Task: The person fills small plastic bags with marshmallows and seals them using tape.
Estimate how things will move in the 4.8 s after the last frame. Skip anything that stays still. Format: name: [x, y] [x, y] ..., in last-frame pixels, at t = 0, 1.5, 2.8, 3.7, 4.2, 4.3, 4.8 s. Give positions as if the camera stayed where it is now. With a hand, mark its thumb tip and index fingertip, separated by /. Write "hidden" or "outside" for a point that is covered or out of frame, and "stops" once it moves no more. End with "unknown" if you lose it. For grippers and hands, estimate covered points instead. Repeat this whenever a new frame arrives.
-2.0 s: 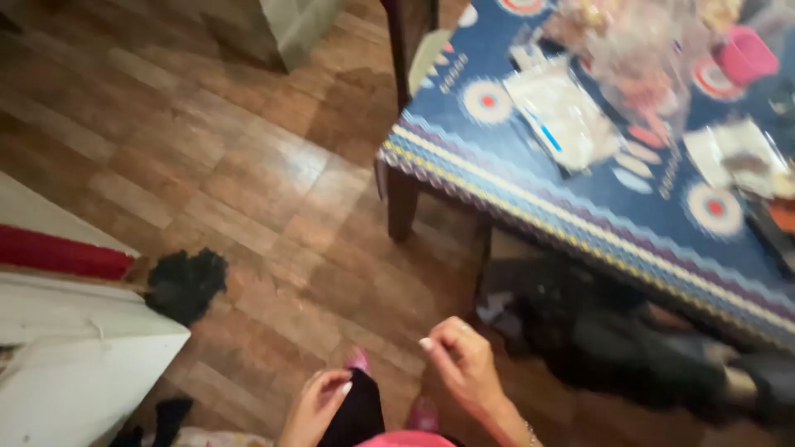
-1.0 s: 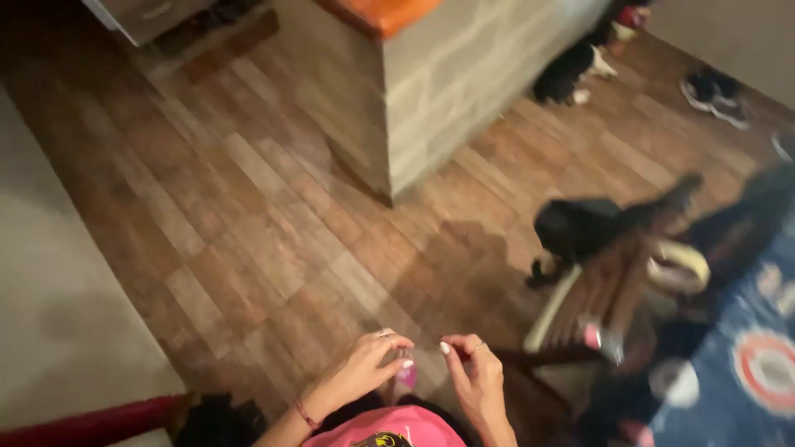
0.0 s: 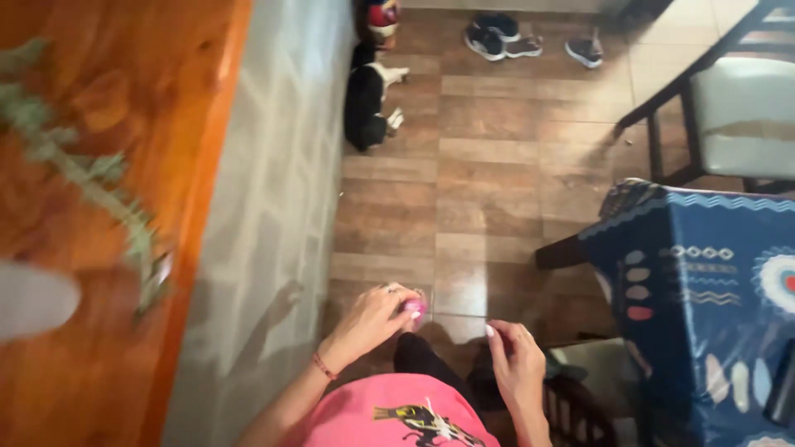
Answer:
left hand: [413, 310]/[418, 304] [764, 297]/[764, 301] outside outside outside outside outside
right hand: [491, 331]/[490, 327] [730, 413]/[722, 415] outside outside outside outside outside

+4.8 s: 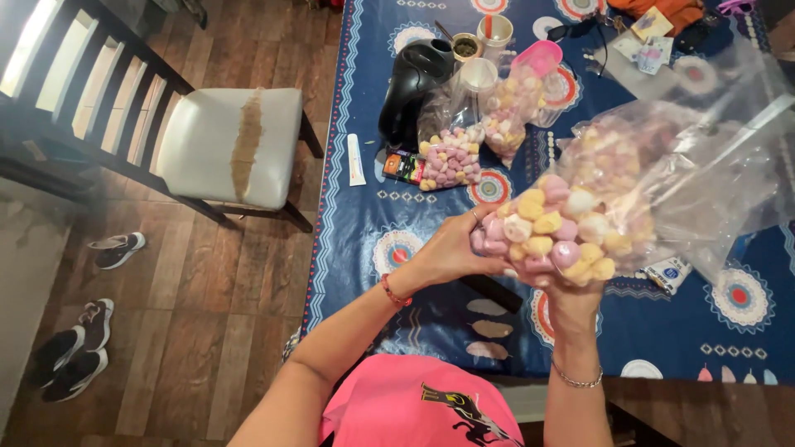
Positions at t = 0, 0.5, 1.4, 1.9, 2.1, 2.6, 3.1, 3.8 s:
small clear bag of marshmallows: [565, 226] [580, 227] [546, 230] [533, 234] [537, 236] [533, 227] [522, 232] [420, 255]
left hand: [511, 273]/[509, 210] [493, 272]/[520, 196] [519, 248]/[517, 190] [506, 250]/[502, 200] [500, 249]/[502, 199] [495, 227]/[507, 207] [479, 206]/[488, 203] [384, 234]/[389, 245]
right hand: [519, 272]/[567, 244] [543, 250]/[578, 232] [625, 258]/[600, 221] [620, 234]/[618, 218] [642, 220]/[640, 214] [640, 229]/[630, 234] [620, 226]/[615, 227] [478, 230]/[485, 229]

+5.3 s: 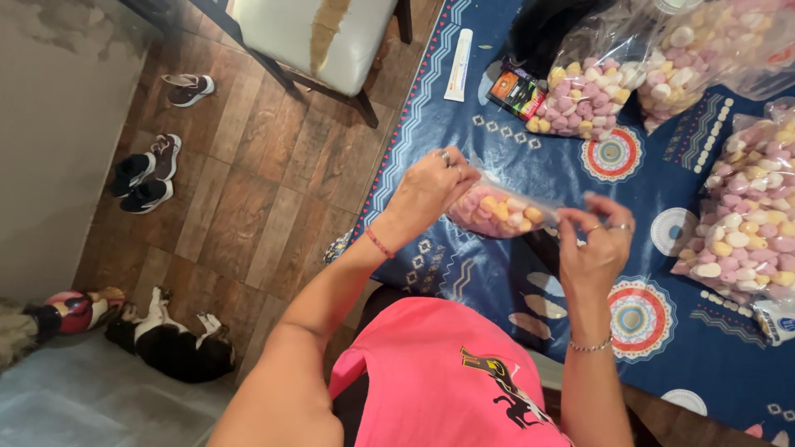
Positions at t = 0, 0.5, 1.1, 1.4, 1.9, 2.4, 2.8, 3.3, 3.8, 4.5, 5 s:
small clear bag of marshmallows: [497, 209] [493, 196] [490, 211] [496, 209] [512, 182] [519, 177] [526, 180] stops
black cylindrical bar: [544, 250] [544, 250] [544, 250] [544, 250] [544, 250] [544, 250] [544, 250] [538, 249] [553, 243] [539, 226] [561, 229]
left hand: [471, 181]/[474, 177] [451, 217]/[449, 218] [452, 232]/[450, 228] [458, 223]/[456, 218] [476, 199]/[472, 196] [513, 217]/[544, 202] [515, 223]/[559, 193] [513, 220]/[560, 192] [519, 225]/[564, 191] [538, 224]/[568, 179] [625, 302]/[641, 308]
right hand: [561, 213]/[564, 214] [523, 249]/[521, 251] [516, 258]/[516, 258] [524, 241]/[526, 244] [546, 205]/[549, 211] [555, 194]/[558, 200] [577, 181]/[579, 184] [543, 258]/[557, 241] [552, 249]/[573, 226] [545, 231]/[569, 212] [567, 308]/[568, 311]

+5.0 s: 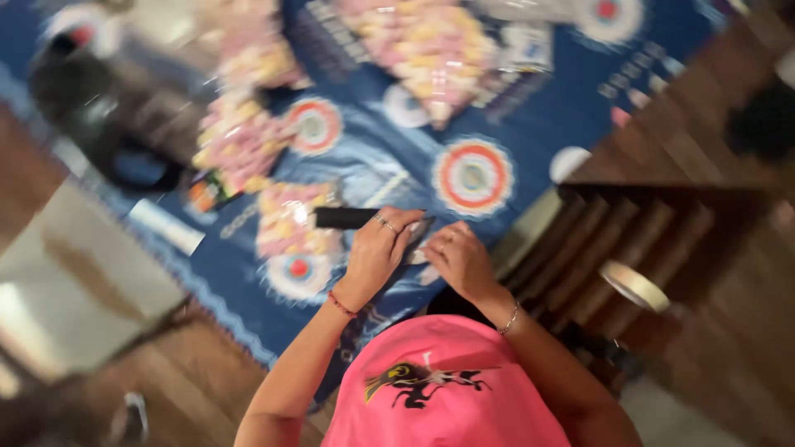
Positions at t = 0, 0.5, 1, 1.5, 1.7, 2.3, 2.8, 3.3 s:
roll of clear tape: [635, 286] [686, 303] [681, 309] [762, 353] [735, 348] [512, 273] [351, 318] [303, 331]
left hand: [415, 226]/[425, 216] [666, 294]/[678, 278] [672, 317]/[658, 307] [756, 350]/[742, 341] [726, 343]/[719, 330] [521, 275]/[520, 265] [374, 328]/[350, 297] [326, 331]/[314, 331]
right hand: [421, 252]/[426, 250] [530, 312]/[533, 312] [695, 372]/[687, 368] [755, 385]/[719, 356] [764, 368]/[691, 314] [546, 265]/[548, 265] [390, 244]/[391, 243] [337, 161]/[342, 159]

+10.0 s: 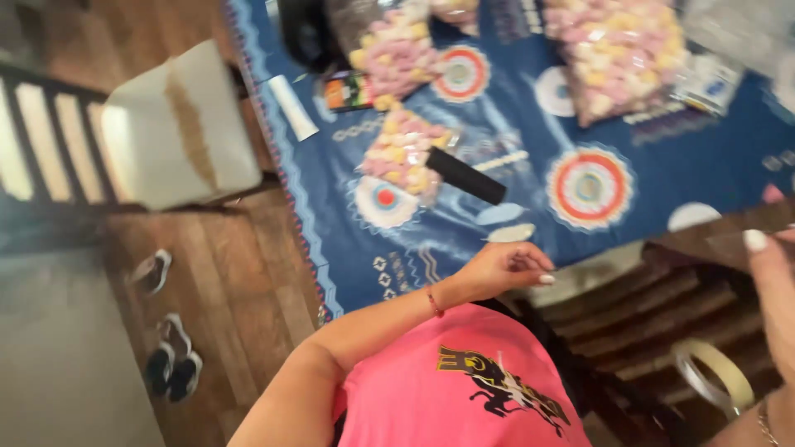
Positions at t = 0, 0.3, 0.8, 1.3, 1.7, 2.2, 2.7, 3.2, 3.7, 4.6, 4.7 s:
small clear bag of marshmallows: [405, 153] [405, 153] [405, 153] [405, 153] [405, 153] [405, 153] [405, 153] [417, 155] [428, 156] [394, 191] [393, 191]
strip of clear tape: [708, 243] [552, 195] [471, 162] [463, 151] [455, 150] [449, 154] [448, 153] [454, 135] [456, 132] [390, 147] [389, 147]
left hand: [548, 280]/[548, 269] [471, 249]/[468, 242] [437, 214]/[425, 210] [433, 208]/[422, 205] [425, 204]/[423, 206] [421, 200]/[416, 206] [423, 196]/[399, 202] [435, 177]/[438, 135] [432, 194]/[454, 145] [410, 220]/[396, 164] [409, 220]/[396, 164]
right hand: [759, 237]/[767, 215] [589, 168]/[599, 161] [506, 111]/[512, 107] [492, 102]/[501, 100] [483, 103]/[492, 100] [475, 105]/[483, 102] [477, 107]/[483, 103] [468, 108]/[476, 106] [465, 111]/[472, 110] [393, 129]/[399, 124] [391, 130]/[395, 126]

